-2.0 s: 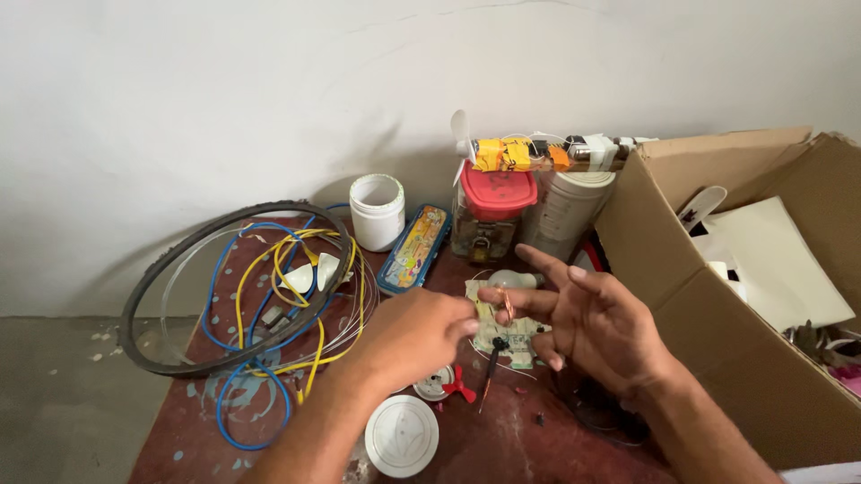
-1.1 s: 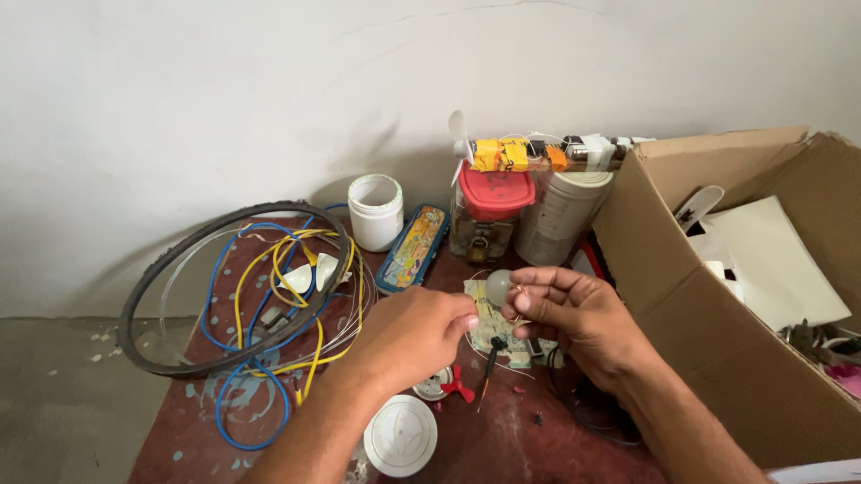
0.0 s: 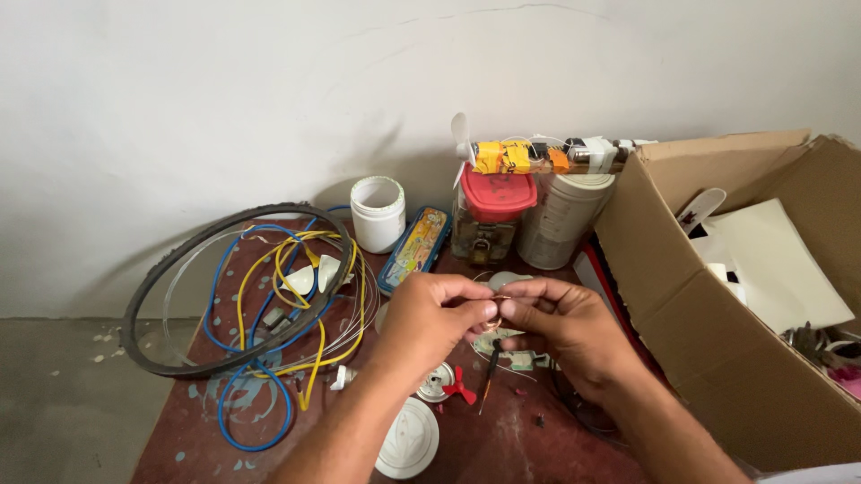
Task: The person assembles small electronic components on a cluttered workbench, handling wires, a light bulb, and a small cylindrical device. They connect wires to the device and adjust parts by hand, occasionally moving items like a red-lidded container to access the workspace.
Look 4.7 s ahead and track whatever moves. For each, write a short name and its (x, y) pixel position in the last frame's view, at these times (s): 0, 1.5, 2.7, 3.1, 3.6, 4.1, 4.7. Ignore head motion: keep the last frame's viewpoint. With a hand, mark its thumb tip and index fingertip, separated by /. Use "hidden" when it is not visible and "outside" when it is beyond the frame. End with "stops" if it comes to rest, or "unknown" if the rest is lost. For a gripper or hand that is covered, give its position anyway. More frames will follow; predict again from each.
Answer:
small coil of thin copper wire: (492, 320) (480, 310) (496, 303) (511, 285) (499, 294) stops
left hand: (495, 303)/(497, 297) (469, 291)/(473, 288) (497, 300)/(476, 300) (511, 311)/(507, 315) (454, 290)/(458, 224) (486, 296)/(483, 309) (495, 309)/(490, 293)
right hand: (514, 307)/(507, 295) (499, 308)/(492, 305) (501, 303)/(498, 297) (529, 280)/(519, 289) (521, 284)/(520, 286) (508, 292)/(505, 286) (515, 286)/(510, 287)

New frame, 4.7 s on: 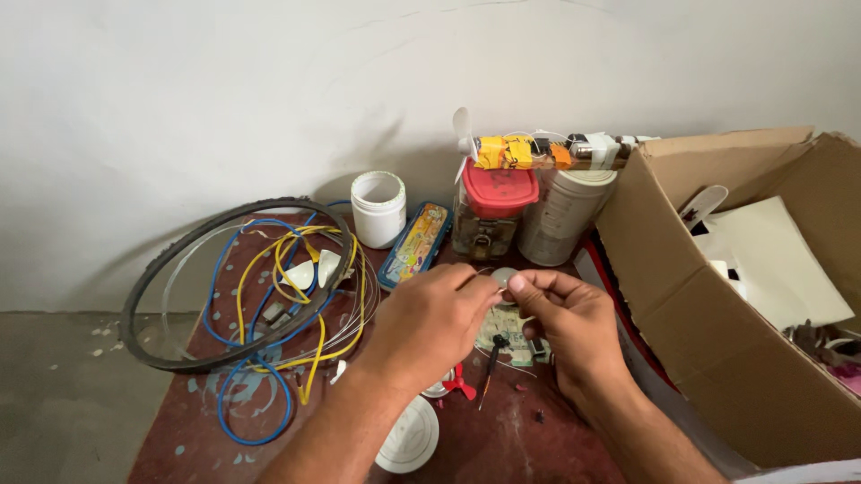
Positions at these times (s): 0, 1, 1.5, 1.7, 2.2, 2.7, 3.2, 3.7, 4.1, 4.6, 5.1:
left hand: (497, 305)/(492, 288) (491, 284)/(495, 294) (493, 302)/(488, 290) (487, 286)/(488, 301) (492, 306)/(485, 272) (494, 282)/(502, 302) (486, 304)/(494, 287) (500, 299)/(478, 280) (488, 306)/(498, 287) (488, 288)/(493, 300) (496, 296)/(497, 285)

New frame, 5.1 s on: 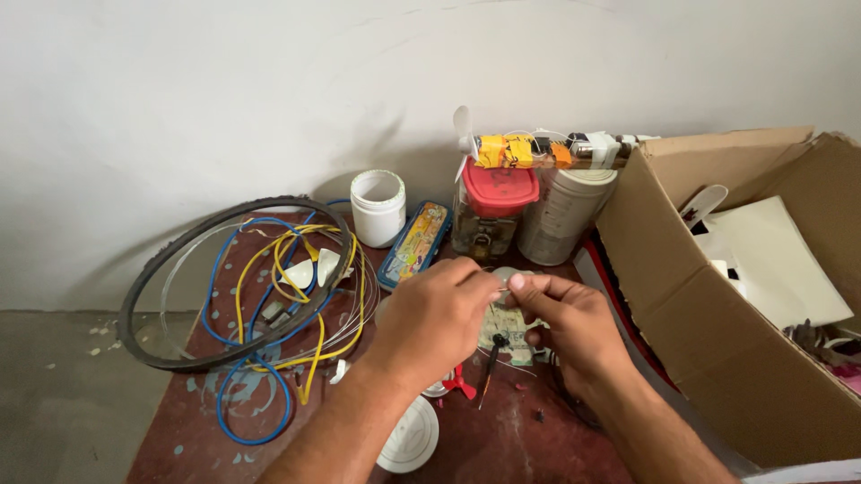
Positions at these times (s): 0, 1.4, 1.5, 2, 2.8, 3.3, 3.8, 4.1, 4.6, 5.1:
small coil of thin copper wire: (503, 290) (500, 290) (497, 304) (496, 310) (487, 307) (485, 313) (483, 325) (491, 302) (488, 290) (490, 284)
left hand: (494, 296)/(496, 285) (487, 343)/(478, 351) (507, 348)/(497, 353) (494, 353)/(494, 353) (434, 325)/(445, 319) (450, 301)/(451, 304) (453, 313)/(451, 312) (486, 338)/(483, 337) (480, 328)/(475, 332) (476, 296)/(477, 300)
right hand: (517, 280)/(511, 297) (520, 284)/(509, 290) (514, 298)/(511, 294) (507, 300)/(510, 299) (501, 298)/(497, 306) (501, 308)/(497, 313) (493, 315)/(489, 320) (506, 296)/(506, 295) (506, 284)/(502, 291) (514, 282)/(499, 291)

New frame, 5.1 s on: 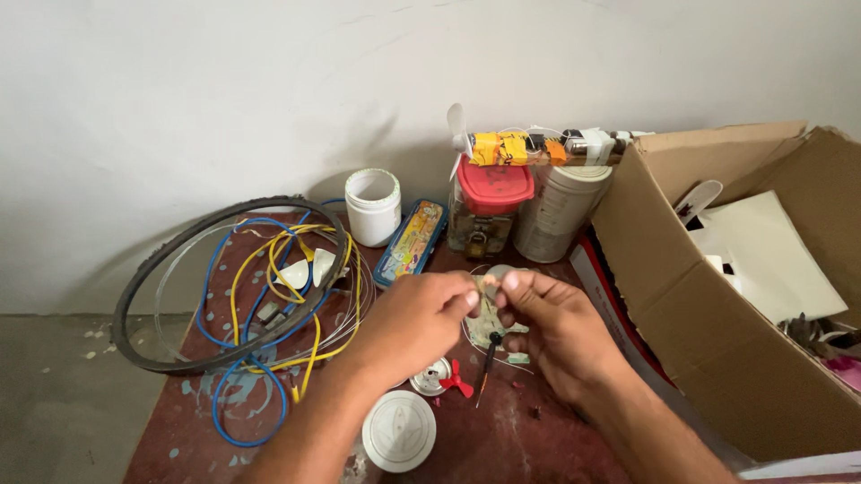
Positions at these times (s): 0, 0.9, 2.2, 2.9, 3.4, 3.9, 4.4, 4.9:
small coil of thin copper wire: (488, 282) (495, 295) (490, 301) (488, 307) (486, 309) (485, 314) (483, 316) (484, 299)
left hand: (474, 294)/(475, 299) (484, 314)/(503, 278) (489, 305)/(486, 297) (491, 315)/(482, 305) (482, 312)/(477, 319) (480, 326)/(474, 317) (474, 313)/(476, 331) (451, 305)/(469, 260)
right hand: (512, 280)/(497, 289) (516, 287)/(511, 306) (509, 299)/(497, 304) (501, 306)/(495, 300) (503, 311)/(496, 296) (495, 316)/(487, 307) (507, 318)/(492, 296) (508, 310)/(499, 282)

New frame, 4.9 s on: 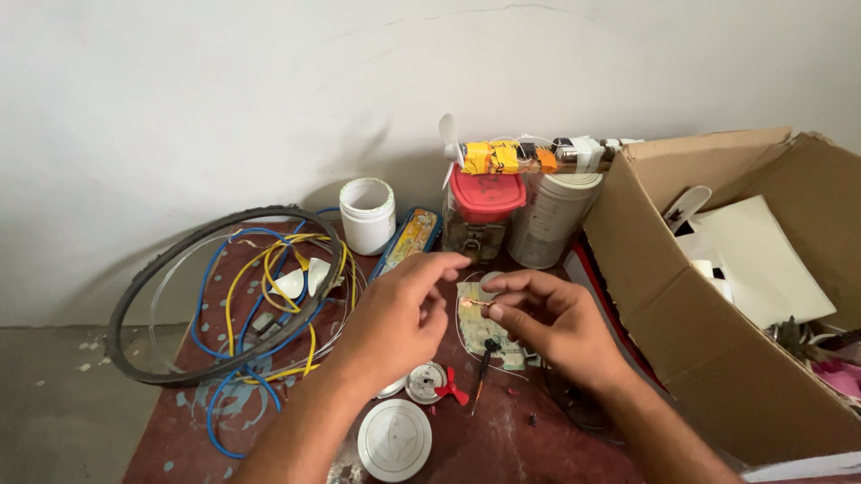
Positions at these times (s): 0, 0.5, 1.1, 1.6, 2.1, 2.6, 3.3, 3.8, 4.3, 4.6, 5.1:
small coil of thin copper wire: (475, 304) (476, 313) (472, 303) (481, 313) (471, 314) (481, 314) (480, 308) (481, 323) (476, 311) (467, 309) (474, 316)
left hand: (442, 310)/(459, 266) (470, 315)/(466, 308) (462, 297)/(457, 298) (448, 330)/(468, 314) (461, 305)/(449, 326) (467, 331)/(478, 300) (468, 300)/(461, 322) (478, 331)/(488, 310) (465, 306)/(452, 327) (456, 303)/(448, 309) (467, 314)/(463, 318)
right hand: (498, 313)/(489, 287) (491, 321)/(483, 288) (485, 322)/(484, 264) (498, 307)/(490, 327) (489, 327)/(488, 314) (495, 324)/(493, 338) (509, 311)/(502, 304) (490, 327)/(492, 325) (498, 316)/(493, 308) (480, 328)/(465, 333) (484, 325)/(478, 329)

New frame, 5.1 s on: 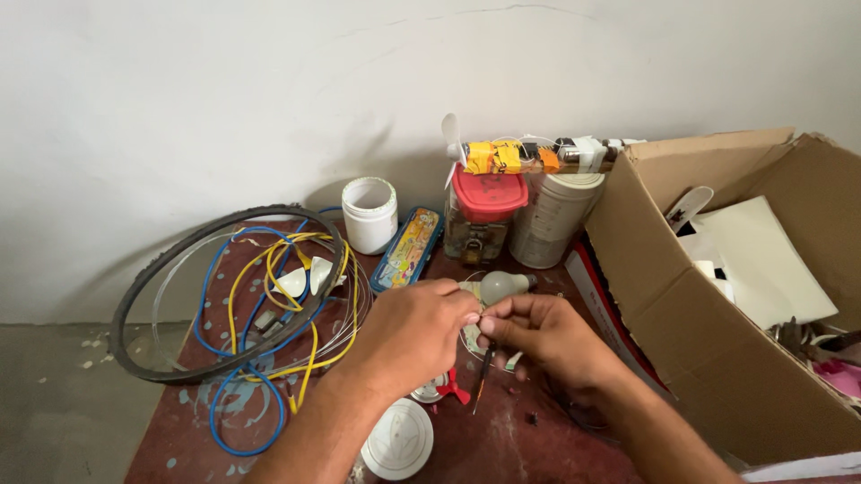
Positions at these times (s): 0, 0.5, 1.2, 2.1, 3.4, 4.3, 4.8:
left hand: (472, 314)/(468, 318) (466, 314)/(450, 330) (464, 299)/(460, 301) (476, 306)/(466, 327) (471, 286)/(465, 307) (465, 318)/(474, 314) (462, 308)/(455, 337)
right hand: (489, 325)/(483, 328) (493, 328)/(490, 312) (505, 294)/(486, 321) (517, 319)/(500, 311) (491, 327)/(492, 316) (494, 327)/(499, 334) (490, 332)/(494, 321)

